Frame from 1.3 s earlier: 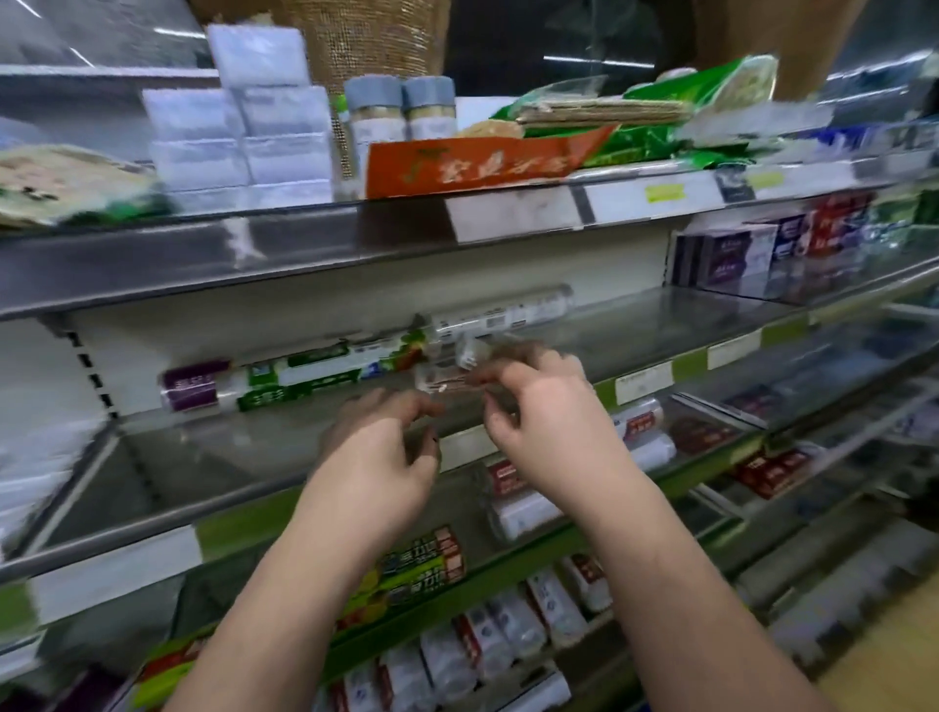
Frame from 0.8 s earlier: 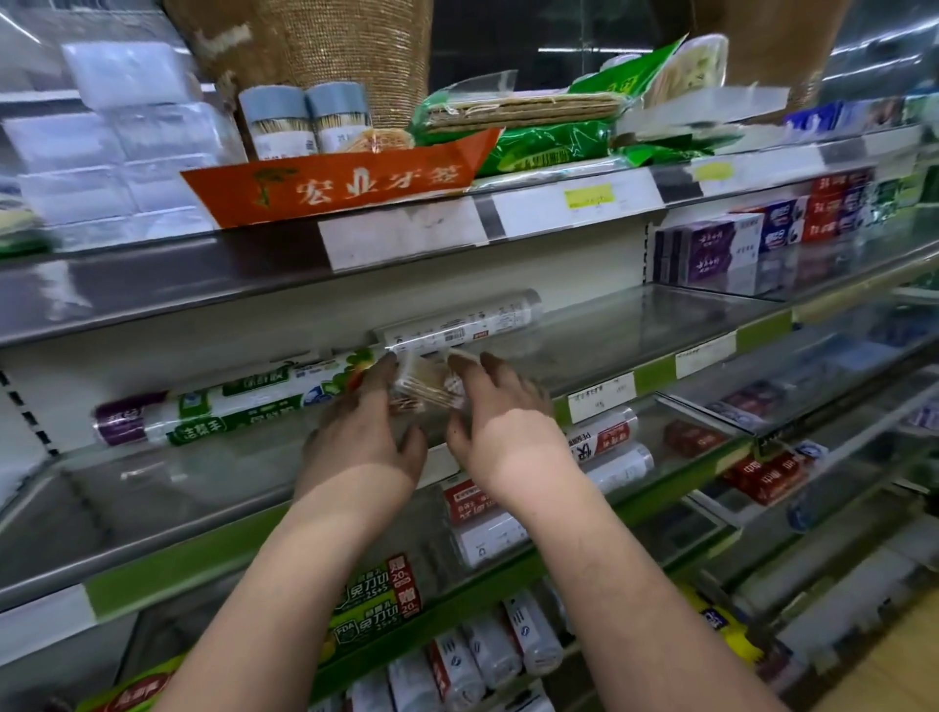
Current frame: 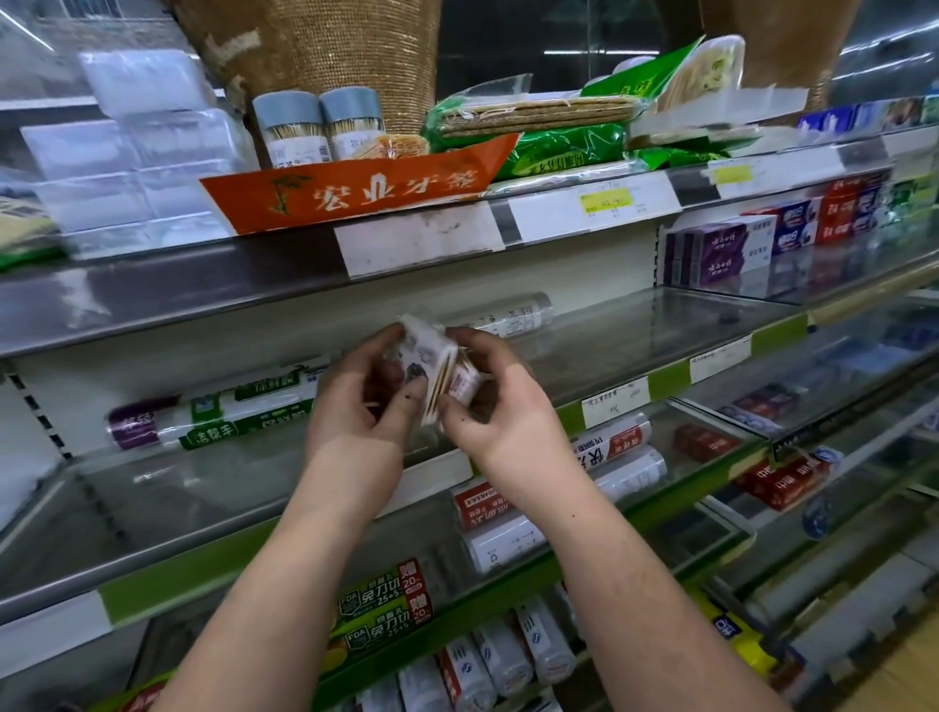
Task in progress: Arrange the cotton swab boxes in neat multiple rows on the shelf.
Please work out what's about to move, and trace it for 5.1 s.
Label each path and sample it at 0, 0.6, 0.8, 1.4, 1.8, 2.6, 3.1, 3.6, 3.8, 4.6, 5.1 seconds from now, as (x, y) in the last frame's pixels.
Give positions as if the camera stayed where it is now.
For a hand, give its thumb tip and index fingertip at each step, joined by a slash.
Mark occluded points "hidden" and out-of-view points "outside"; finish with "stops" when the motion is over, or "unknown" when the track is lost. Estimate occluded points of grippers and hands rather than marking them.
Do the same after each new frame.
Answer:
small white cotton swab pack: (423, 360) (274, 395) (165, 425) outside outside outside outside outside outside stops
small white cotton swab pack: (461, 382) (360, 379) (277, 405) outside outside outside outside outside stops
left hand: (421, 387)/(404, 327) (297, 406)/(251, 369) (192, 427)/(159, 412) outside outside outside outside outside outside (208, 465)/(229, 419) (283, 445)/(297, 404)
right hand: (430, 403)/(440, 334) (364, 399)/(381, 337) (278, 435)/(293, 376) outside outside outside outside outside outside (314, 424)/(326, 393) (360, 415)/(373, 398)

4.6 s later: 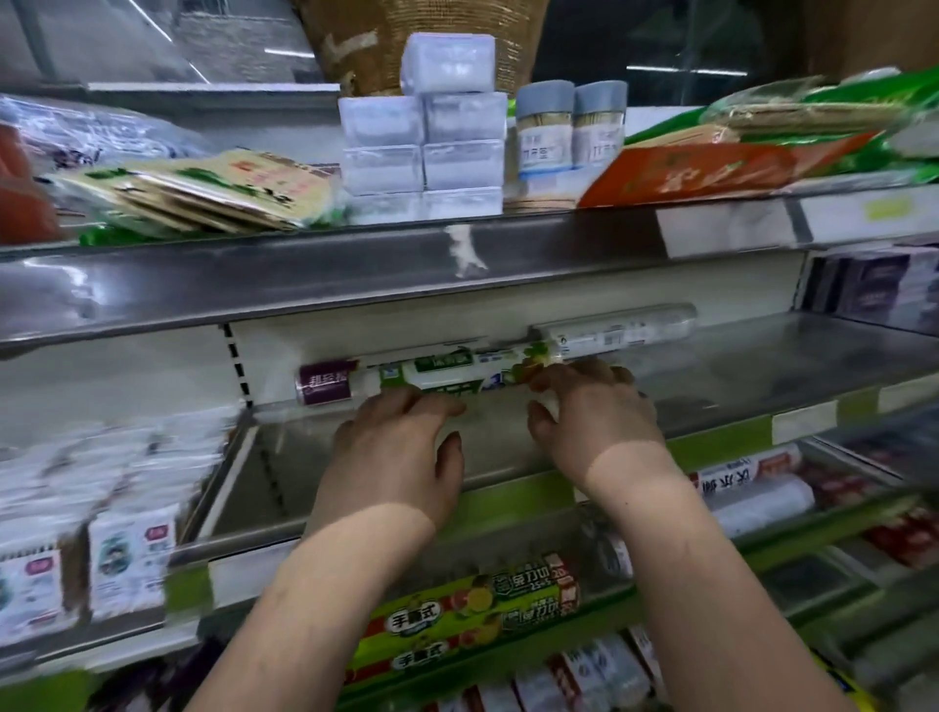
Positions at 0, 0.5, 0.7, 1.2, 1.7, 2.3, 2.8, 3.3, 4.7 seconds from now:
small white cotton swab pack: (560, 404) (560, 404) (540, 381) (473, 395) (330, 390) outside outside outside outside
left hand: (459, 426)/(467, 386) (513, 418)/(517, 381) (520, 416)/(511, 345) (468, 417)/(461, 354) (290, 435)/(296, 344) outside outside outside outside
right hand: (530, 402)/(529, 375) (557, 401)/(562, 386) (549, 384)/(544, 371) (482, 373)/(474, 369) (347, 379)/(361, 342) (26, 473)/(27, 414) outside outside (24, 605)/(16, 518)

